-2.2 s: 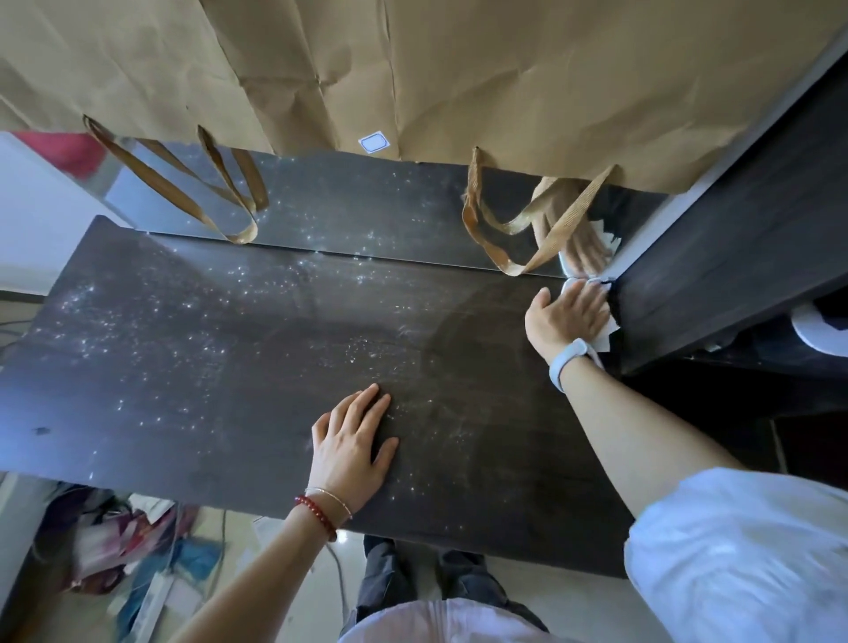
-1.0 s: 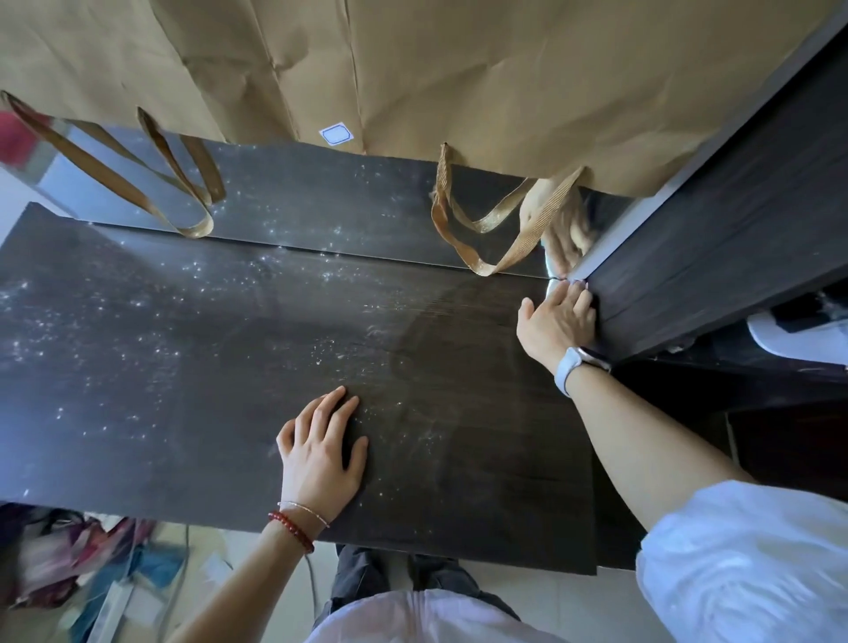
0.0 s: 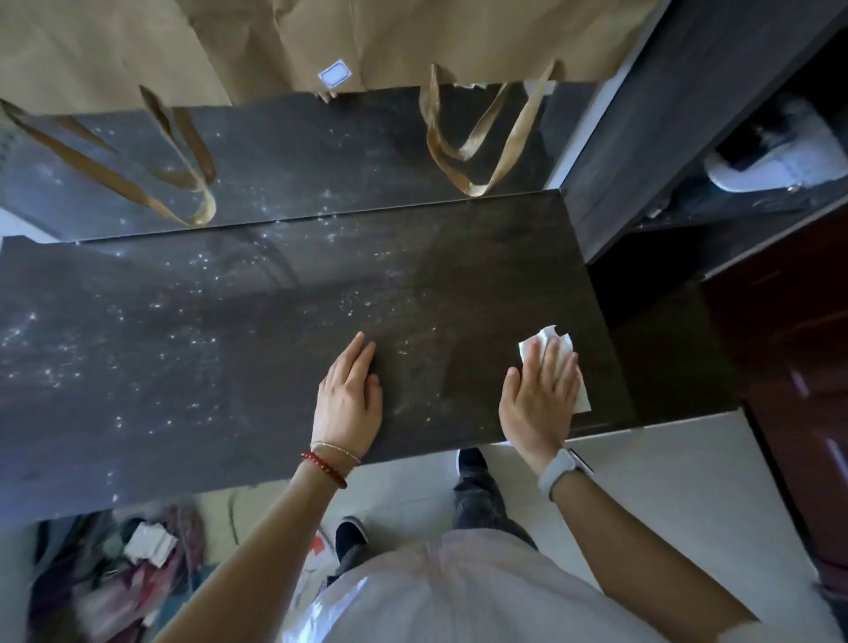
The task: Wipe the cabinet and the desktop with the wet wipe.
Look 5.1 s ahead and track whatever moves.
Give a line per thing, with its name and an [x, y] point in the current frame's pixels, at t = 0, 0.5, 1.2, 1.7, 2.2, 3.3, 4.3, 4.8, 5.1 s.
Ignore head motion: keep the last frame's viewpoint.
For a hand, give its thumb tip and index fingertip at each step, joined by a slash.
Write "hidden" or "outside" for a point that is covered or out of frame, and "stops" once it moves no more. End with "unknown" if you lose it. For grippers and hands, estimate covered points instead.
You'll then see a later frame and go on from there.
white wet wipe: [554, 361] [397, 397] [463, 346] [358, 316] [364, 299] [485, 240] [329, 240] [310, 240] [260, 239]
left hand: [373, 374]/[372, 349] [233, 414]/[223, 378] [219, 387]/[215, 357] [201, 336]/[184, 307] [228, 334]/[207, 303] [225, 333]/[210, 307] [229, 339]/[216, 318] [169, 317]/[177, 304] [89, 338]/[81, 311]
right hand: [511, 369]/[533, 344] [366, 424]/[374, 392] [434, 350]/[450, 333] [330, 347]/[334, 322] [343, 332]/[343, 305] [455, 237]/[476, 222] [312, 256]/[321, 238] [270, 241]/[304, 218] [235, 250]/[253, 236]

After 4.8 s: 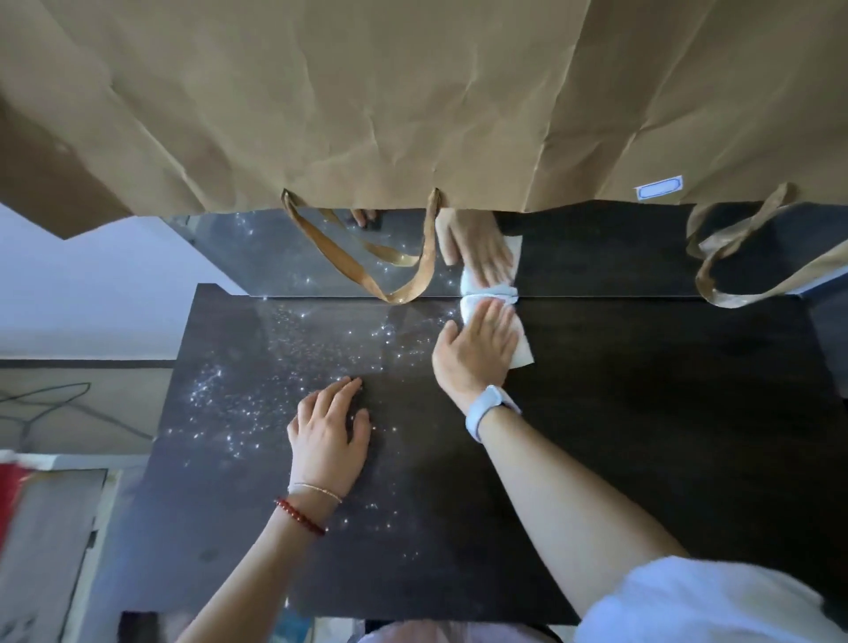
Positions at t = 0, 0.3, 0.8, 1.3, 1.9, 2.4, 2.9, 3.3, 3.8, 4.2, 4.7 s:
white wet wipe: [498, 325] [448, 319] [340, 321] [302, 324] [198, 365] [183, 367] [148, 426] [162, 415] [222, 328] [223, 319] [202, 298]
left hand: [364, 408]/[356, 380] [270, 407]/[263, 375] [182, 436]/[147, 404] [172, 440]/[147, 408] [160, 445]/[154, 413] [141, 454]/[158, 425] [97, 419]/[120, 397] [136, 394]/[132, 406] [170, 407]/[186, 378] [160, 414]/[164, 387] [163, 415]/[164, 383]
right hand: [457, 323]/[491, 299] [428, 333]/[433, 310] [300, 330]/[329, 297] [265, 333]/[290, 301] [179, 398]/[170, 357] [165, 394]/[163, 355] [139, 428]/[147, 412] [176, 401]/[174, 393] [234, 326]/[229, 312] [229, 345]/[236, 321] [185, 332]/[209, 302]

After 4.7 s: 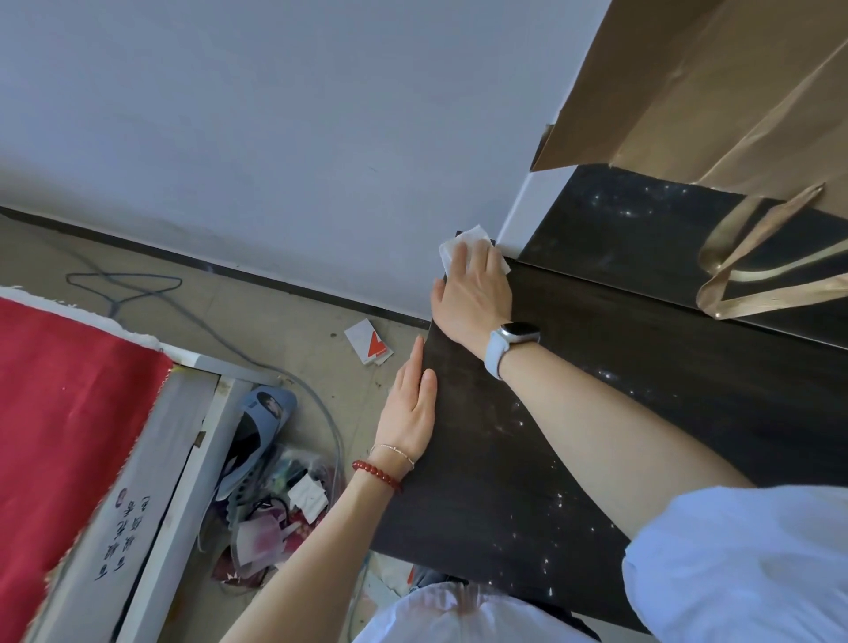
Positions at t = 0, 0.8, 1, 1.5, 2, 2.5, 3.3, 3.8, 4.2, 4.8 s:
white wet wipe: [469, 251] [479, 274] [434, 319] [452, 353] [446, 413] [529, 376] [524, 358] [604, 355] [560, 423] [689, 473]
left hand: [429, 366]/[421, 331] [426, 369]/[422, 339] [398, 382]/[410, 365] [366, 434]/[405, 425] [387, 462]/[408, 468] [403, 466]/[390, 430] [428, 436]/[399, 400] [426, 438]/[398, 400] [424, 432]/[397, 408] [450, 448]/[433, 404]
right hand: [444, 282]/[469, 255] [486, 302]/[480, 267] [465, 350]/[422, 327] [469, 389]/[434, 369] [453, 458]/[432, 410] [529, 415]/[512, 379] [521, 398]/[503, 358] [592, 378]/[594, 344] [547, 462]/[542, 419] [671, 499]/[659, 463]

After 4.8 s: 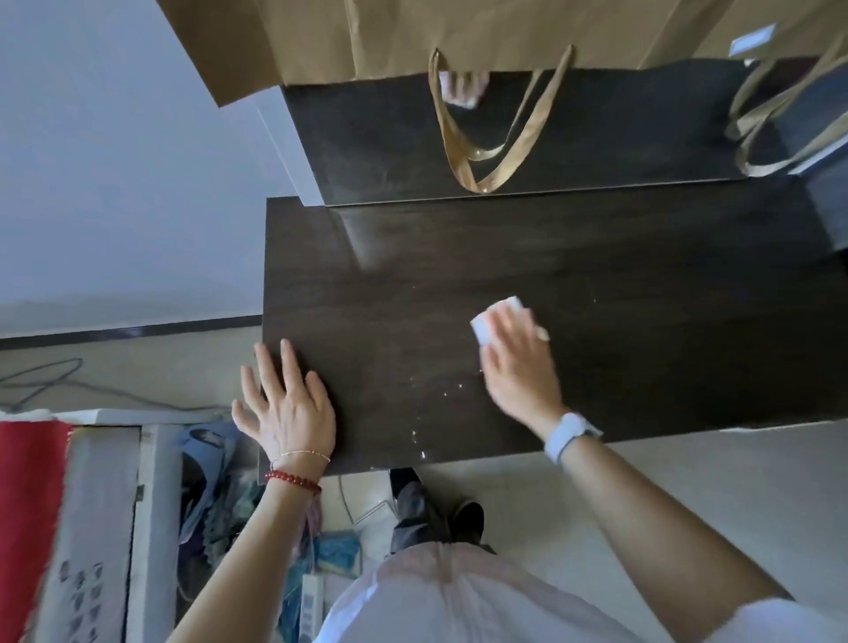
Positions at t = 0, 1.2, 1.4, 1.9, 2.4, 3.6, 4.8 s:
white wet wipe: [502, 320] [580, 395] [402, 444] [300, 431] [342, 416] [651, 340] [614, 269]
left hand: [307, 376]/[282, 345] [334, 402]/[325, 366] [318, 398]/[318, 369] [240, 456]/[257, 437] [336, 442]/[322, 399] [654, 367]/[636, 340] [610, 293]/[612, 266]
right hand: [491, 344]/[485, 323] [564, 414]/[567, 383] [389, 491]/[380, 444] [302, 477]/[276, 447] [415, 418]/[396, 388] [695, 359]/[695, 327] [693, 337]/[705, 316]

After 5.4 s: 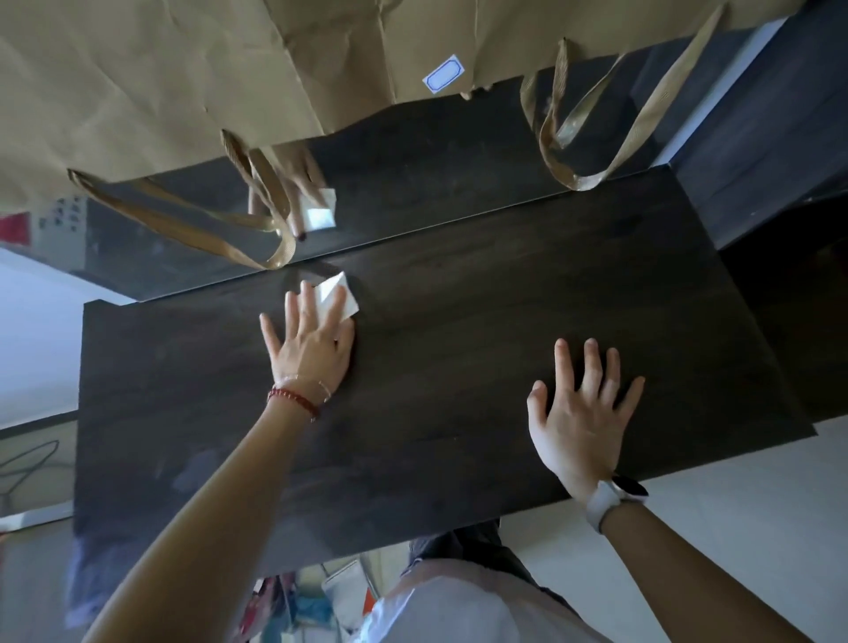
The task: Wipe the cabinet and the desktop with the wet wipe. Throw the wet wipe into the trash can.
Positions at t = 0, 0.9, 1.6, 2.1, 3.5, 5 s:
white wet wipe: [331, 300] [342, 496] [185, 573] [365, 537] outside hidden
left hand: [343, 320]/[336, 284] [351, 519]/[353, 483] [194, 604]/[198, 547] [350, 585]/[366, 538] outside outside
right hand: [543, 386]/[564, 351] [439, 460]/[452, 413] [370, 524]/[376, 473] [412, 566]/[414, 519] outside outside

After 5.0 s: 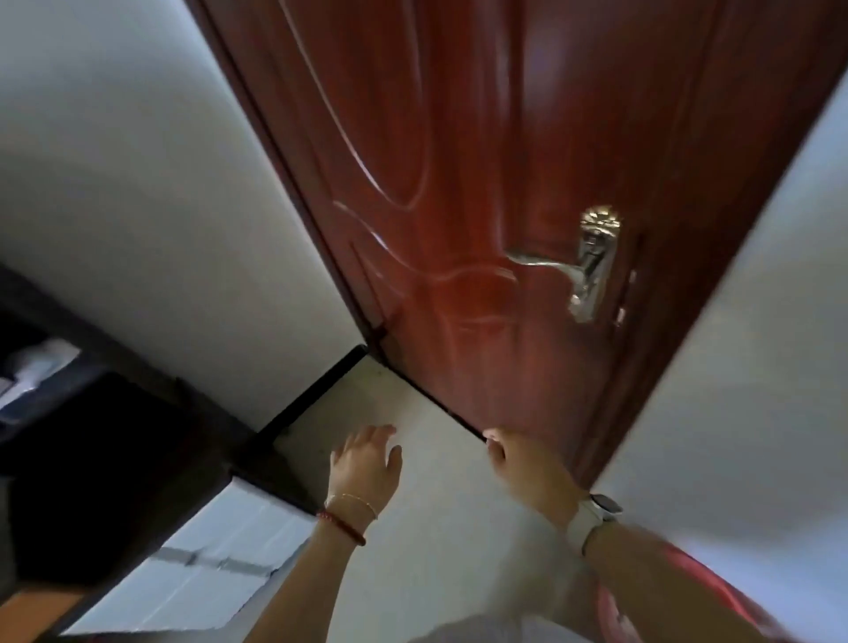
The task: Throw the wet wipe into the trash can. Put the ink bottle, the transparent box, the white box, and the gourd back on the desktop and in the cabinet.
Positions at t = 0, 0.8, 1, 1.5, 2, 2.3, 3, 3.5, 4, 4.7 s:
long transparent plastic box: hidden [4, 370] [4, 370] [7, 358] [8, 394] [110, 474] [92, 477] outside hidden hidden
left hand: [394, 442]/[393, 421] outside outside outside outside outside outside outside outside outside
right hand: [487, 432]/[487, 434] [100, 520]/[108, 523] [70, 466]/[71, 465] [16, 381]/[27, 353] [21, 415]/[44, 393] [144, 489]/[139, 473] [129, 480]/[121, 468] outside outside outside

